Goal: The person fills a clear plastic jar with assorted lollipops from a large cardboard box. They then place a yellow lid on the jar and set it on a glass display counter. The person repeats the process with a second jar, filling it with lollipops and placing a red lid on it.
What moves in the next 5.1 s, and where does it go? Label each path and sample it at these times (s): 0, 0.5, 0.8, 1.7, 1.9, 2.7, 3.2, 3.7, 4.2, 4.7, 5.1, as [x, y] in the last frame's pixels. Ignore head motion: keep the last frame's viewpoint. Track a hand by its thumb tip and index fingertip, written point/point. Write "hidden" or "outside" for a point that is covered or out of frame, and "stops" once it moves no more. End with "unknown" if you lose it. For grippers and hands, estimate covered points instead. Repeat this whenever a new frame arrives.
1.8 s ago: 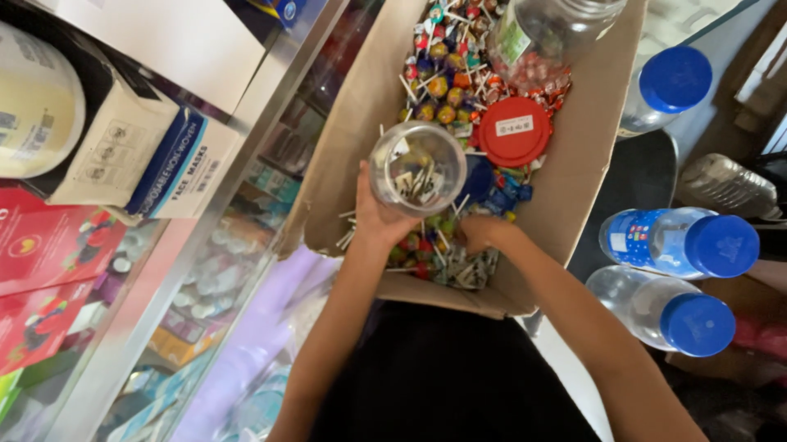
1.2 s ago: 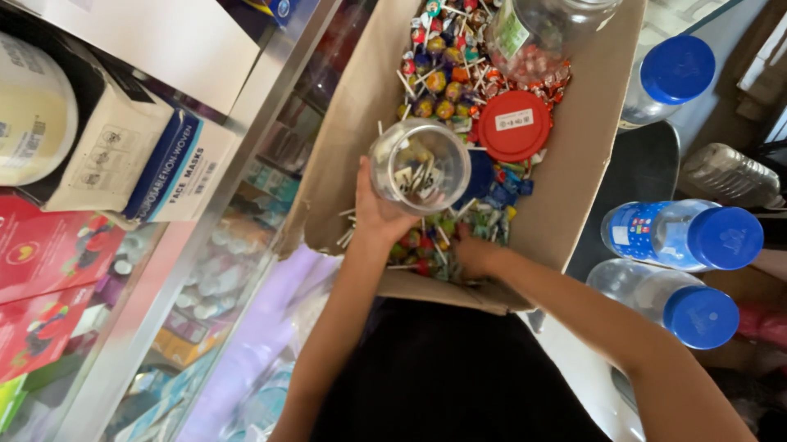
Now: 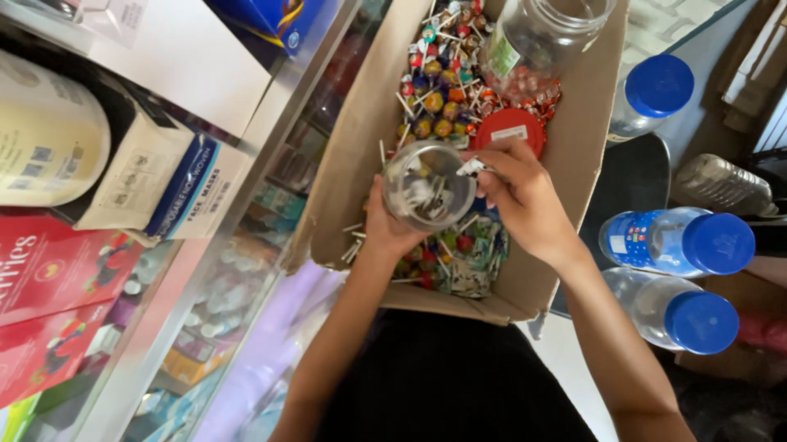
handful of white wrapped candies: hidden hidden hidden hidden hidden hidden hidden hidden [502, 228] [505, 193] [486, 177]
right hand: [481, 177]/[471, 162] [505, 151]/[509, 144] [492, 238]/[484, 227] [491, 282]/[478, 277] [497, 257]/[485, 244] [465, 302]/[452, 285] [474, 284]/[463, 273] [467, 296]/[465, 286] [512, 238]/[504, 234] [483, 202]/[477, 199] [462, 191]/[441, 158]

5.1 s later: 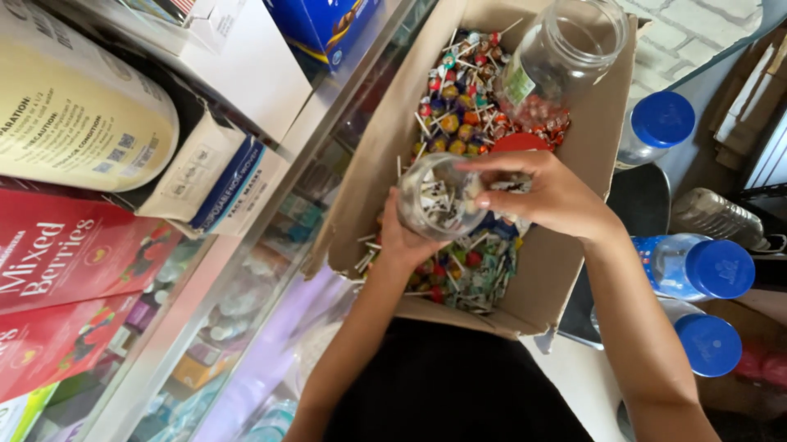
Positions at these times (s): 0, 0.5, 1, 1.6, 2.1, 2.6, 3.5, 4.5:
clear plastic jar of white candies: [443, 196] [444, 201] [444, 199] [443, 200] [443, 200] [442, 198] [426, 194] [427, 200]
handful of white wrapped candies: [504, 192] [491, 192] [496, 188] [489, 187] [490, 202] hidden hidden hidden
right hand: [481, 203]/[462, 171] [464, 201]/[452, 172] [481, 173]/[473, 147] [460, 177]/[452, 144] [449, 196]/[439, 159] [533, 127]/[515, 139] [475, 225]/[478, 225] [489, 239]/[486, 239]

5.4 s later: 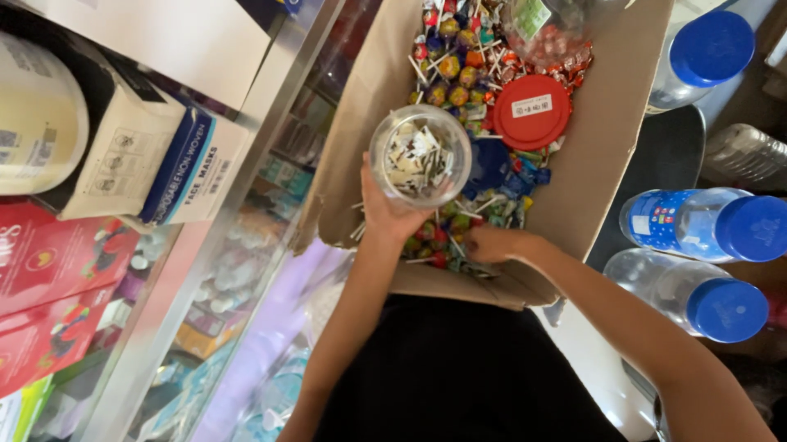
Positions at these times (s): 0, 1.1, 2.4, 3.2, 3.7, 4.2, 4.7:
clear plastic jar of white candies: [419, 156] [419, 165] [433, 162] [438, 165] [438, 163] [419, 163] [420, 163]
handful of white wrapped candies: hidden hidden [498, 159] [472, 125] hidden hidden hidden
left hand: [365, 155]/[414, 140] [368, 157]/[413, 144] [381, 153]/[428, 137] [385, 158]/[432, 151] [383, 156]/[429, 147] [362, 164]/[406, 145] [364, 162]/[408, 145]
right hand: [474, 257]/[477, 254] [464, 278]/[470, 270] [491, 160]/[495, 138] [469, 113]/[468, 121] [473, 118]/[446, 116] [472, 209]/[462, 192] [476, 198]/[470, 189]

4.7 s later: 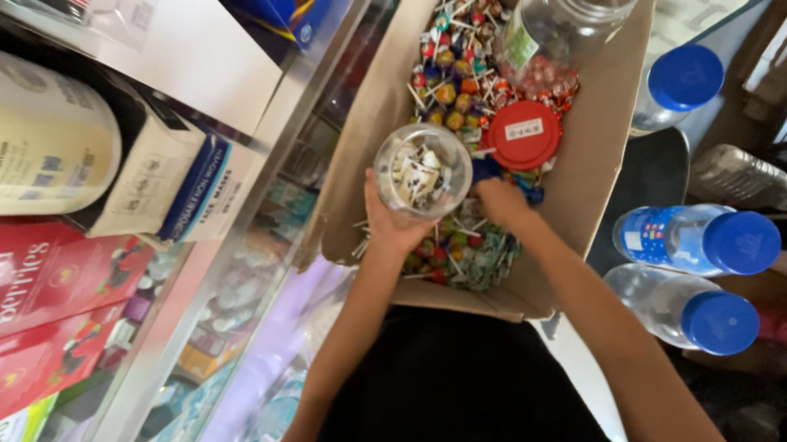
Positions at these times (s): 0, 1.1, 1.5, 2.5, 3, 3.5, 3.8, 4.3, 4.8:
clear plastic jar of white candies: [422, 172] [422, 169] [424, 168] [425, 166] [423, 165] [421, 165] [423, 164] [432, 157] [437, 167]
handful of white wrapped candies: hidden hidden hidden hidden hidden hidden hidden [533, 140] [480, 138]
left hand: [368, 171]/[410, 155] [366, 171]/[409, 157] [368, 169]/[412, 157] [368, 168]/[413, 155] [366, 167]/[411, 155] [364, 166]/[409, 153] [365, 167]/[409, 154] [372, 157]/[419, 146] [384, 163]/[430, 152]
right hand: [475, 208]/[470, 200] [511, 238]/[508, 232] [520, 213]/[514, 207] [504, 226]/[499, 228] [493, 226]/[486, 219] [479, 247]/[480, 242] [502, 235]/[507, 224] [522, 128]/[518, 142] [477, 96]/[469, 136]

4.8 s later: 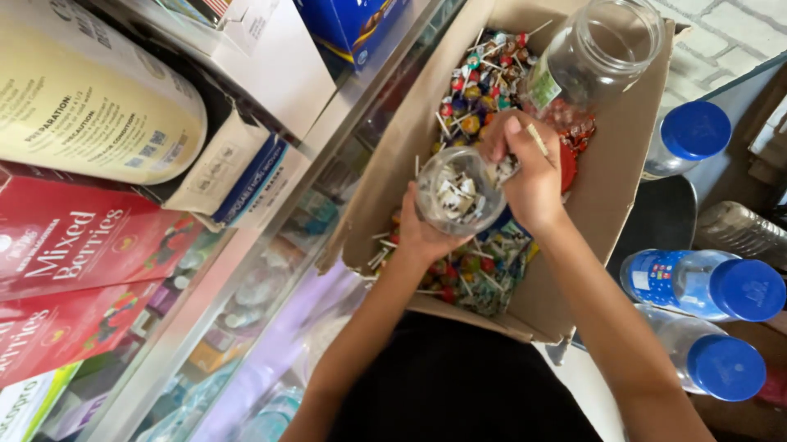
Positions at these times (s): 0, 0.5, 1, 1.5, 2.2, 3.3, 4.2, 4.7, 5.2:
clear plastic jar of white candies: [459, 192] [458, 193] [445, 187] [444, 187] [443, 186] [442, 193] [451, 195] stops
handful of white wrapped candies: hidden hidden hidden hidden [508, 248] hidden hidden hidden [515, 262]
left hand: [411, 182]/[453, 177] [412, 186]/[453, 183] [397, 187]/[438, 176] [396, 185]/[439, 175] [395, 184]/[436, 174] [394, 187]/[436, 178] [401, 189]/[443, 184] stops
right hand: [512, 123]/[500, 158] [481, 132]/[476, 123] [513, 223]/[508, 224] [486, 273]/[470, 261] [510, 252]/[518, 247] [497, 304]/[498, 306] [497, 293]/[481, 286] [508, 280]/[507, 273] [522, 271]/[526, 264]

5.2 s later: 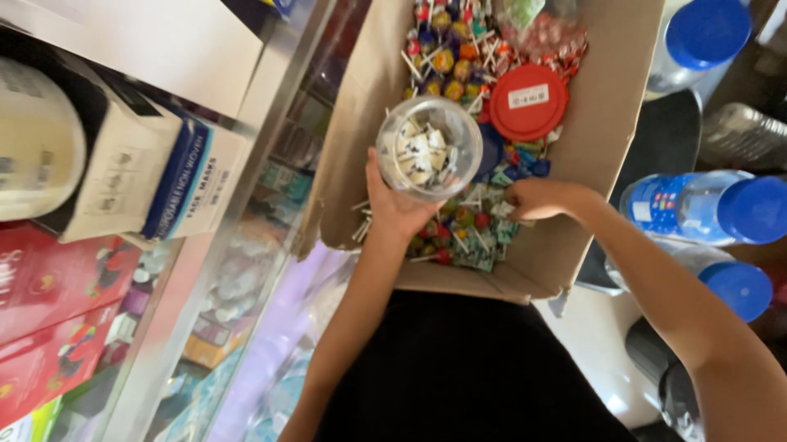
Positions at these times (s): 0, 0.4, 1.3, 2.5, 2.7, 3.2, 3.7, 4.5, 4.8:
clear plastic jar of white candies: [428, 149] [430, 144] [425, 165] [439, 175] [427, 173] [425, 176] [424, 171] stops
handful of white wrapped candies: [507, 210] [539, 99] hidden hidden hidden hidden hidden hidden hidden
left hand: [369, 150]/[417, 134] [372, 141]/[417, 121] [381, 164]/[424, 153] [379, 156]/[427, 144] [366, 163]/[416, 145] [362, 166]/[419, 150] [359, 163]/[415, 150] stops
right hand: [515, 218]/[518, 210] [538, 103]/[531, 97] [444, 142]/[423, 108] [497, 123]/[483, 125] [501, 199]/[503, 196] [494, 241]/[467, 239] [471, 234]/[452, 220] [461, 239]/[449, 236] [481, 241]/[473, 235]

